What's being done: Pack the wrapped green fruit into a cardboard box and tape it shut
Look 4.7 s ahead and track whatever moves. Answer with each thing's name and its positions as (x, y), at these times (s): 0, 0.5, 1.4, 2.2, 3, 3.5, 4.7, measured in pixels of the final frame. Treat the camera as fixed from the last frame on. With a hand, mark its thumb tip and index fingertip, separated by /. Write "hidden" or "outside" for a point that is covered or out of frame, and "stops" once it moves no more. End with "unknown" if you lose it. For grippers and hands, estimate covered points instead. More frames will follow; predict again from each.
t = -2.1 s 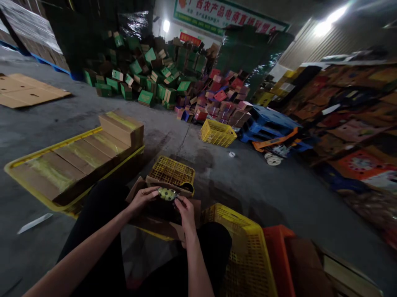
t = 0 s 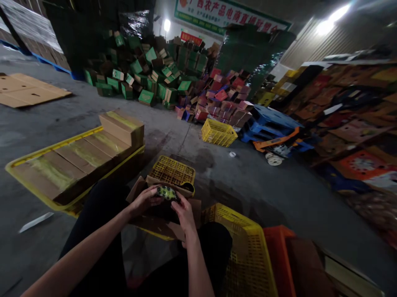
plastic-wrapped green fruit: (167, 193) (166, 195) (166, 195) (164, 196) (167, 198) (168, 197) (170, 201)
left hand: (157, 190)/(161, 186) (160, 196)/(163, 189) (161, 200)/(164, 191) (161, 201)/(164, 192) (162, 200)/(166, 192) (162, 200)/(164, 194) (162, 209)/(168, 193)
right hand: (174, 201)/(175, 191) (176, 198)/(172, 198) (176, 199)/(176, 201) (174, 200)/(174, 193) (170, 204)/(169, 193) (166, 206)/(167, 195) (182, 198)/(180, 199)

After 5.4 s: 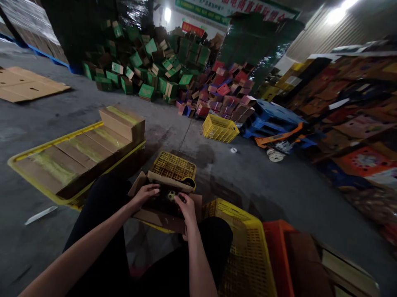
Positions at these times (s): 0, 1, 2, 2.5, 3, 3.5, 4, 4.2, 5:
right hand: (175, 196)/(178, 193) (161, 201)/(163, 197) (172, 196)/(171, 192) (178, 193)/(175, 192) (180, 191)/(176, 193) (180, 193)/(177, 193) (182, 191)/(181, 189) (183, 192)/(183, 184) (180, 192)/(179, 191)

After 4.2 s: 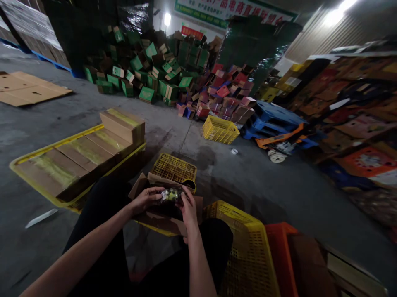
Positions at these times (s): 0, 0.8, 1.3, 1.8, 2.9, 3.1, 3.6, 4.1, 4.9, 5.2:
right hand: (183, 193)/(183, 186) (179, 194)/(179, 193) (178, 195)/(175, 195) (177, 195)/(176, 199) (177, 196)/(176, 189) (177, 196)/(174, 192) (172, 197)/(171, 198) (175, 196)/(173, 190) (181, 195)/(179, 189) (180, 195)/(180, 188)

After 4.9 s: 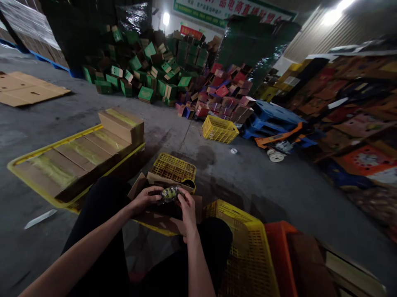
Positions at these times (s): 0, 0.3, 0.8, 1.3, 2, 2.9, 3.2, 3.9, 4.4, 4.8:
plastic-wrapped green fruit: (169, 194) (168, 197) (168, 195) (168, 193) (166, 199) (163, 192) (165, 192) (165, 194) (178, 199) (175, 203)
left hand: (161, 198)/(163, 190) (159, 197)/(162, 188) (159, 192)/(161, 191) (160, 191)/(161, 191) (160, 193)/(160, 195) (158, 189)/(159, 186) (159, 192)/(160, 183) (161, 198)/(162, 181) (158, 190)/(158, 184) (157, 191)/(158, 186)
right hand: (180, 194)/(179, 188) (180, 195)/(179, 188) (179, 194)/(178, 191) (180, 195)/(180, 196) (176, 197)/(176, 197) (171, 198)/(170, 197) (174, 195)/(174, 197) (170, 198)/(173, 187) (185, 197)/(183, 194) (181, 204)/(178, 197)

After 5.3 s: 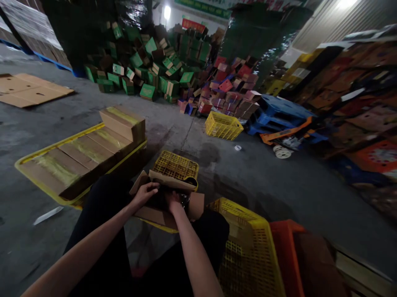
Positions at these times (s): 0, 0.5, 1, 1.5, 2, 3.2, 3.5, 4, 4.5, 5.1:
left hand: (160, 191)/(160, 186) (160, 185)/(162, 182) (165, 196)/(168, 193) (163, 192)/(165, 191) (164, 194)/(165, 189) (163, 190)/(166, 182) (161, 186)/(163, 181) (164, 194)/(169, 189) (166, 197)/(169, 192) (165, 200)/(166, 188)
right hand: (167, 202)/(162, 194) (169, 198)/(172, 187) (179, 205)/(181, 194) (182, 197)/(181, 197) (179, 198)/(179, 196) (177, 197)/(178, 199) (180, 196)/(181, 189) (182, 195)/(180, 197) (183, 196)/(180, 199) (180, 197)/(178, 193)

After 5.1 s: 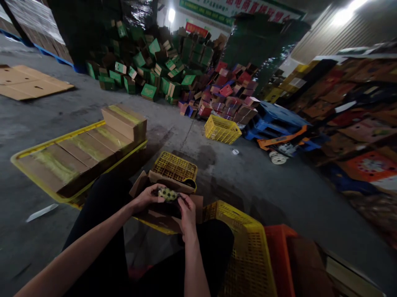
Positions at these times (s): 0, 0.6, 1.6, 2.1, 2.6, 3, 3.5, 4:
plastic-wrapped green fruit: (167, 195) (166, 194) (169, 194) (170, 192) (170, 192) (169, 193) (180, 200) (178, 202)
left hand: (164, 200)/(166, 188) (164, 198)/(166, 187) (160, 184)/(165, 187) (159, 184)/(162, 188) (163, 193)/(163, 190) (164, 195)/(164, 192) (154, 182)/(155, 178) (151, 195)/(151, 194)
right hand: (179, 197)/(177, 194) (177, 198)/(176, 195) (181, 197)/(180, 197) (181, 196)/(180, 191) (180, 195)/(175, 192) (168, 201)/(169, 192) (176, 203)/(181, 198) (178, 202)/(178, 197)

